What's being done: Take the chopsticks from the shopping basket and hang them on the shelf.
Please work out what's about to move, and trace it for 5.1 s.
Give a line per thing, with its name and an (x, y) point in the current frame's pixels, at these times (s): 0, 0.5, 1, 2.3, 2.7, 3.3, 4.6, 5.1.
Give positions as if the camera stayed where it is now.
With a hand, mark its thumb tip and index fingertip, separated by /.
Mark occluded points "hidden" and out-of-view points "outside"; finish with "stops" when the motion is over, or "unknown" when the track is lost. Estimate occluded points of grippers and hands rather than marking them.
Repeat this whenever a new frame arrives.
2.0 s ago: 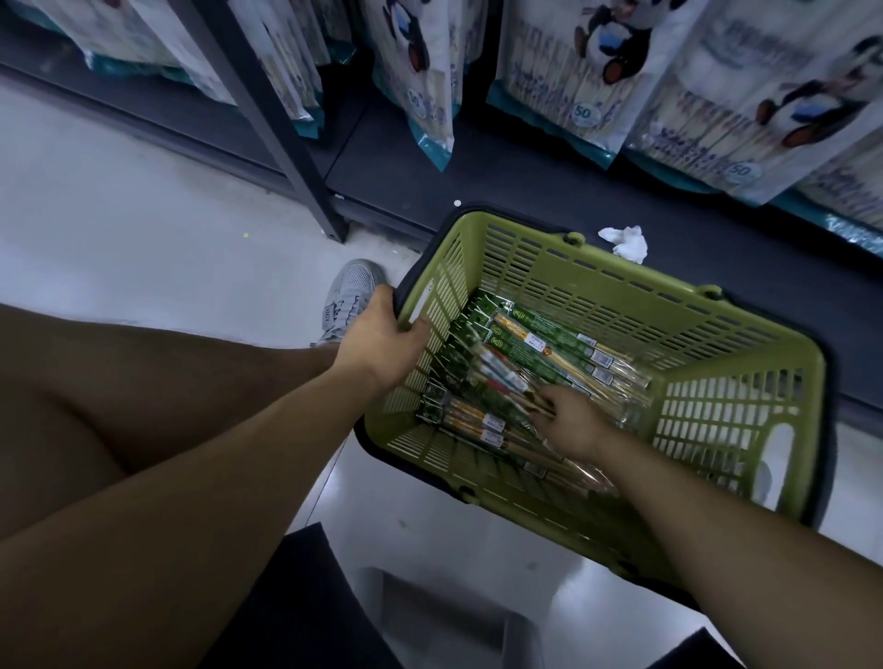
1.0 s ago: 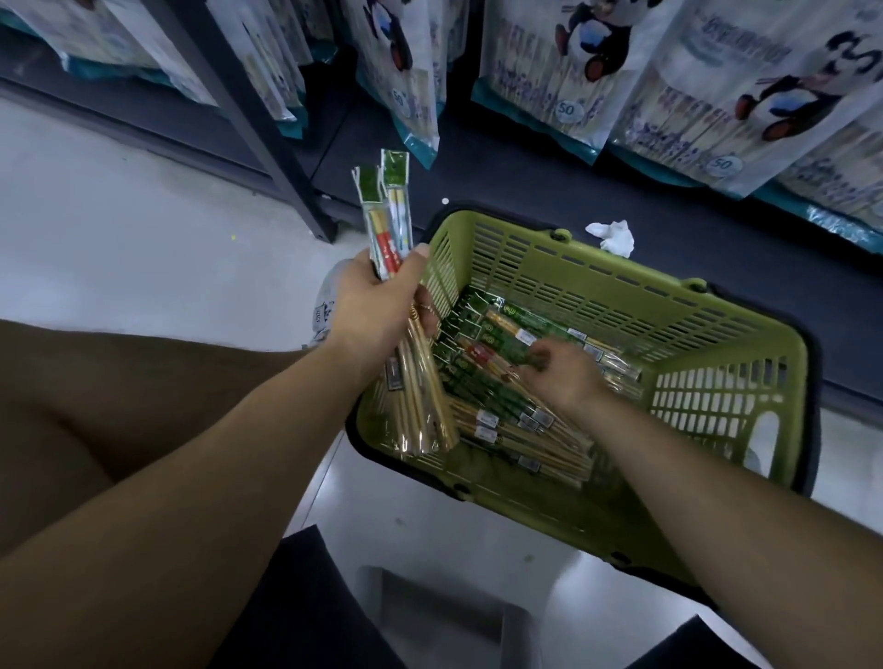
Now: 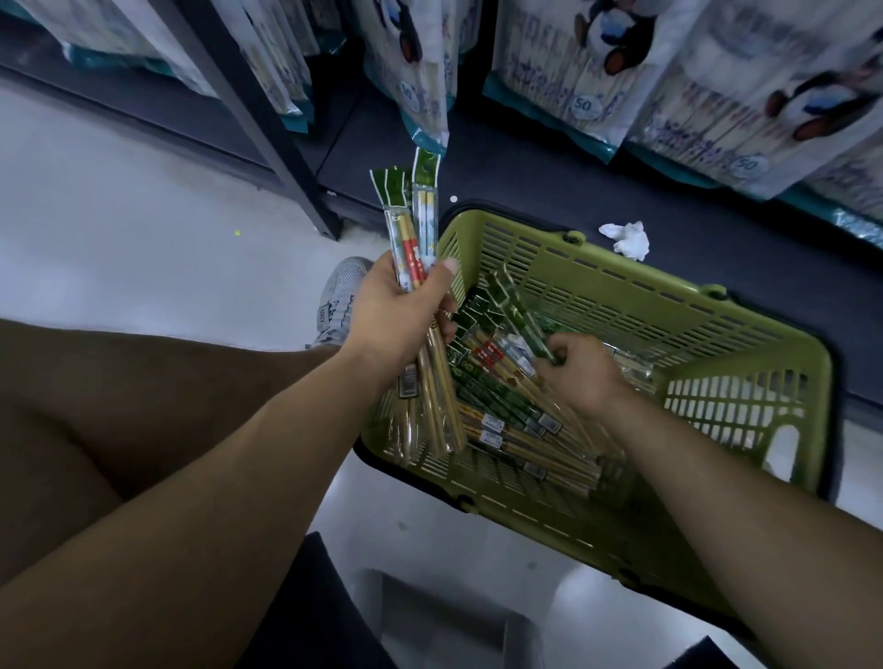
bundle of chopstick packs: (418, 314) (438, 327) (406, 312) (414, 315) (476, 322) (582, 103) hidden hidden
red-banded chopstick pack: hidden hidden hidden (540, 355) (537, 291) (732, 68) hidden hidden
left hand: (449, 260)/(437, 269) (466, 259)/(461, 270) (438, 257)/(426, 266) (445, 255)/(432, 269) (501, 240)/(485, 246) outside unknown
right hand: (533, 359)/(536, 363) (447, 328)/(442, 292) (525, 394)/(541, 371) (533, 355)/(540, 368) (512, 283)/(518, 316) (657, 33)/outside unknown

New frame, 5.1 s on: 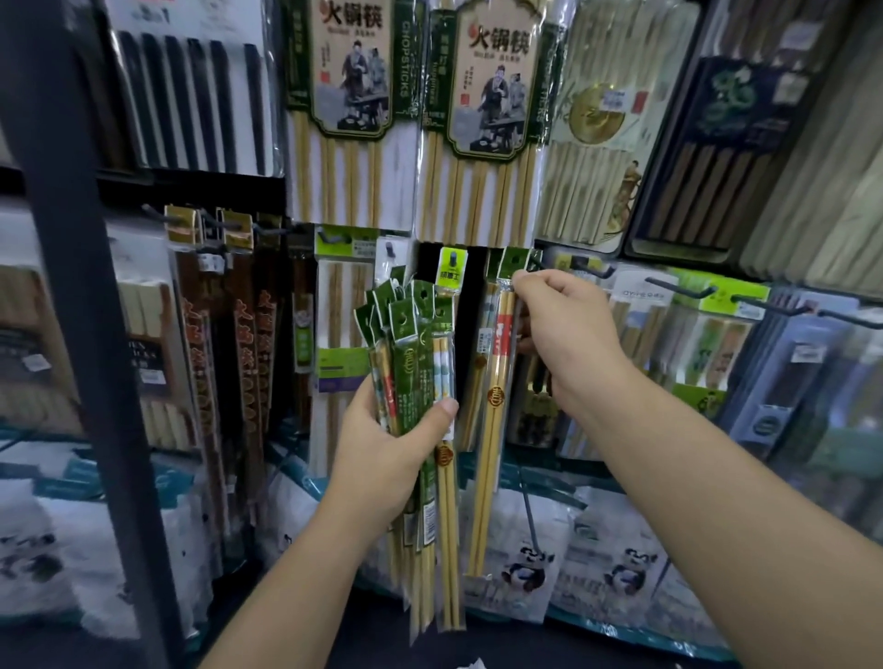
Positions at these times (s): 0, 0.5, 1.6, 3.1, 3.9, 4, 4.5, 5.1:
bundle of chopstick packs: (421, 444) (410, 442) (414, 449) (403, 446) stops
red-banded chopstick pack: (494, 411) (489, 414) (489, 311) hidden hidden hidden hidden hidden
blue-banded chopstick pack: (446, 455) (436, 453) (447, 463) (481, 365) hidden hidden hidden hidden
green chopstick pack: hidden hidden hidden (421, 453) (491, 403) (493, 402) (492, 394) (499, 394)
left hand: (450, 399)/(430, 380) (439, 391)/(415, 374) (458, 413)/(436, 383) (438, 410)/(426, 401) (440, 407)/(428, 403) (438, 411)/(425, 409) (443, 412)/(426, 405) (444, 411)/(432, 403)
right hand: (516, 275)/(503, 297) (511, 283)/(503, 306) (465, 324)/(459, 356) (515, 288)/(517, 326) (523, 269)/(512, 307) (519, 271)/(514, 312) (519, 271)/(518, 309) (512, 280)/(517, 317)

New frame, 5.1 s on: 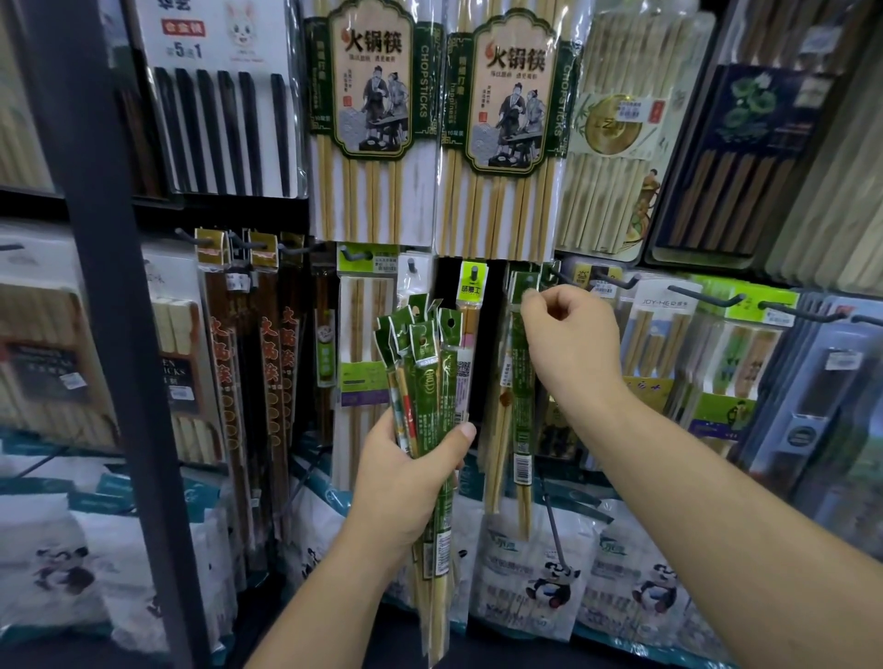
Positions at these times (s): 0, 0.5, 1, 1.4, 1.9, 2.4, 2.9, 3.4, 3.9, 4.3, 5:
green chopstick pack: (523, 407) (508, 372) hidden hidden hidden hidden hidden hidden hidden hidden hidden
green chopstick pack: (444, 476) (457, 475) (520, 430) (520, 416) (504, 384) (516, 366) hidden hidden hidden hidden hidden
green chopstick pack: hidden hidden (436, 479) (435, 479) (441, 486) (446, 491) (501, 424) (508, 419) (507, 380) hidden hidden
green chopstick pack: hidden hidden hidden hidden hidden hidden hidden hidden (448, 470) (485, 440) (505, 413)
left hand: (468, 425)/(456, 417) (484, 430)/(460, 402) (480, 424)/(458, 405) (479, 427)/(458, 405) (491, 426)/(462, 401) (507, 443)/(466, 390) (448, 397)/(449, 425) (451, 402)/(452, 427) (477, 419)/(462, 406) (469, 414)/(463, 414) (468, 411)/(465, 416)
right hand: (533, 292)/(539, 329) (488, 326)/(478, 359) (535, 296)/(537, 333) (541, 289)/(540, 332) (532, 307)/(547, 348) (450, 372)/(465, 385) (536, 289)/(525, 333) (539, 286)/(559, 329) (495, 328)/(489, 352) (525, 303)/(515, 322) (535, 281)/(529, 316)

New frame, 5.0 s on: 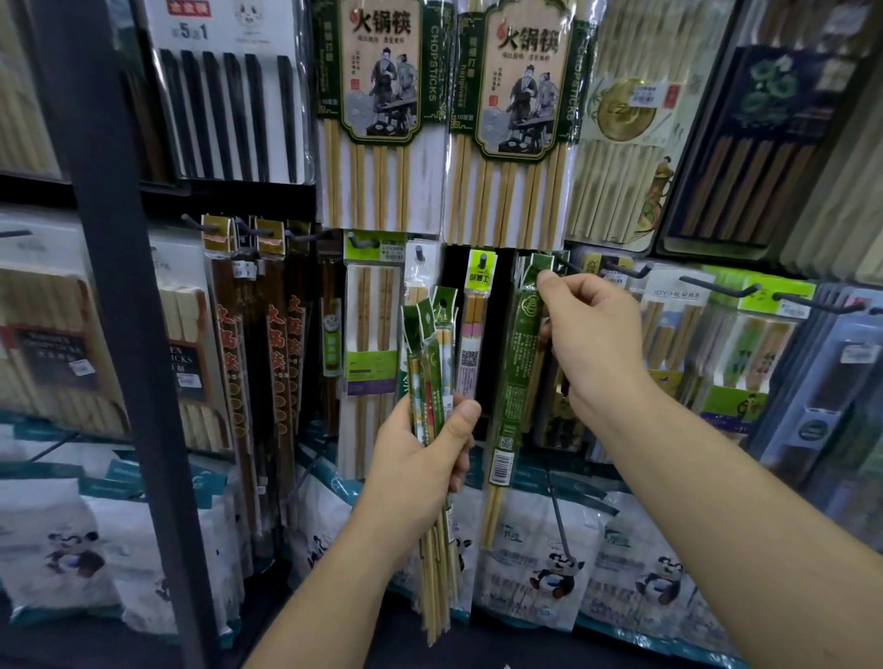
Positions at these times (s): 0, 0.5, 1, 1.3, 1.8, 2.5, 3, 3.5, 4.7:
bundle of chopstick packs: (432, 458) (431, 461) (438, 463) (443, 464) (431, 461) (435, 465) (438, 468) (435, 474) (439, 475)
green chopstick pack: (513, 403) (507, 392) (514, 373) (514, 373) hidden hidden hidden hidden hidden
blue-banded chopstick pack: hidden hidden (456, 449) (457, 457) (516, 406) (524, 392) (503, 377) hidden hidden
blue-banded chopstick pack: hidden hidden (452, 449) (456, 450) (443, 452) (448, 454) (451, 454) (504, 401) (516, 374)
green chopstick pack: hidden hidden hidden hidden hidden hidden hidden (442, 478) (486, 440)
left hand: (476, 400)/(472, 405) (481, 406)/(472, 404) (462, 401)/(468, 411) (463, 400)/(476, 395) (443, 399)/(449, 410) (454, 402)/(464, 413) (466, 407)/(471, 412) (464, 404)/(469, 411) (464, 401)/(480, 408)
right hand: (545, 270)/(538, 305) (550, 270)/(543, 312) (510, 322)/(506, 342) (489, 342)/(488, 369) (549, 273)/(533, 307) (533, 276)/(535, 314) (515, 303)/(521, 347) (544, 278)/(531, 304) (517, 309)/(505, 326)

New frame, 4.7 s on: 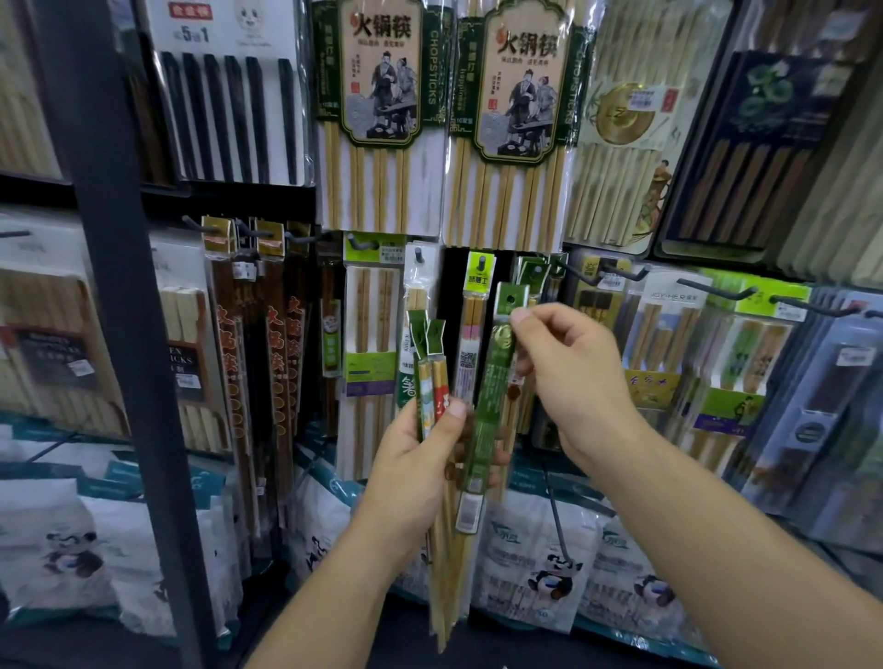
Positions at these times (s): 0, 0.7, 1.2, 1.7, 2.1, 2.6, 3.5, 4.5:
green chopstick pack: (484, 441) (514, 406) (518, 369) hidden hidden hidden hidden hidden
red-banded chopstick pack: (443, 476) (437, 482) (460, 471) (491, 440) (516, 410) (525, 403) hidden hidden
blue-banded chopstick pack: hidden hidden (442, 482) (446, 479) (438, 480) (433, 480) (492, 430) (517, 387)
left hand: (462, 402)/(478, 409) (450, 417)/(446, 426) (468, 403)/(478, 396) (459, 395)/(476, 397) (445, 399)/(470, 406) (455, 393)/(452, 403) (457, 403)/(484, 412) (446, 418)/(464, 432)
right hand: (516, 311)/(504, 328) (545, 282)/(537, 319) (482, 348)/(476, 368) (496, 330)/(495, 341) (546, 278)/(526, 301) (545, 283)/(539, 332) (531, 305)/(518, 332) (547, 284)/(551, 322)

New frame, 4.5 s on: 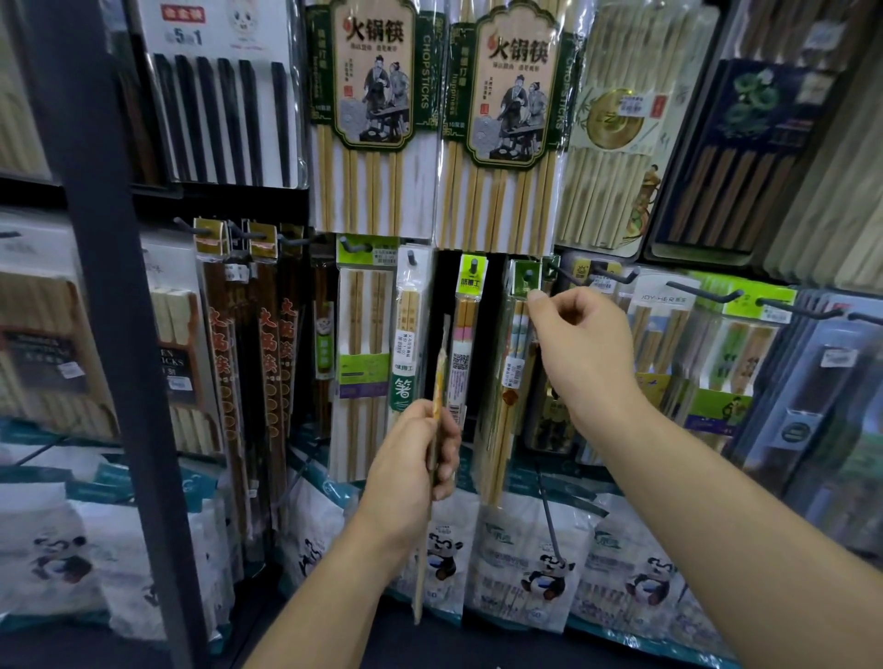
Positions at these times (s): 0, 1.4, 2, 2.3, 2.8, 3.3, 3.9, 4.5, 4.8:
orange-banded chopstick pack: (430, 466) (513, 410) (510, 403) (505, 393) (510, 386) (505, 368) (507, 364) hidden hidden
left hand: (439, 420)/(456, 434) (489, 424)/(494, 407) (499, 426)/(491, 406) (503, 414)/(493, 372) (519, 295)/(495, 291) (512, 286)/(492, 286) (515, 351)/(479, 334) outside outside
right hand: (538, 287)/(542, 324) (540, 275)/(544, 322) (540, 270)/(540, 317) (543, 300)/(542, 336) (535, 327)/(529, 298) (525, 315)/(512, 300) (526, 383)/(513, 363) outside outside

